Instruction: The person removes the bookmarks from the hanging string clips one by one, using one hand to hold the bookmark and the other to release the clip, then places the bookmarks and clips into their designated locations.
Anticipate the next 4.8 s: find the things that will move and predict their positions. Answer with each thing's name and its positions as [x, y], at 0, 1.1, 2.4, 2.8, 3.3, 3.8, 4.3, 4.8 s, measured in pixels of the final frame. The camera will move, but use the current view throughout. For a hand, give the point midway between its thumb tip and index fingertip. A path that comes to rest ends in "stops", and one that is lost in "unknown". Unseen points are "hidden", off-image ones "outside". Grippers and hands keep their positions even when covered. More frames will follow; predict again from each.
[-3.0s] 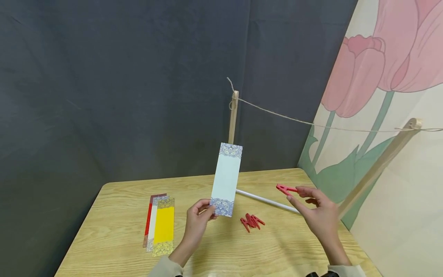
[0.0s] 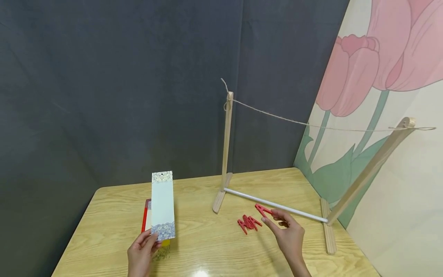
pale blue bookmark with patterned ends: [163, 205] [156, 213] [156, 224] [155, 226] [156, 229] stops
red plastic clothespin: [263, 209] [262, 215] [260, 219] [259, 220] stops
left hand: [160, 232] [154, 238] [153, 247] [153, 250] [152, 252] [153, 253] stops
right hand: [272, 215] [273, 220] [268, 223] [267, 223] [267, 223] [266, 224] stops

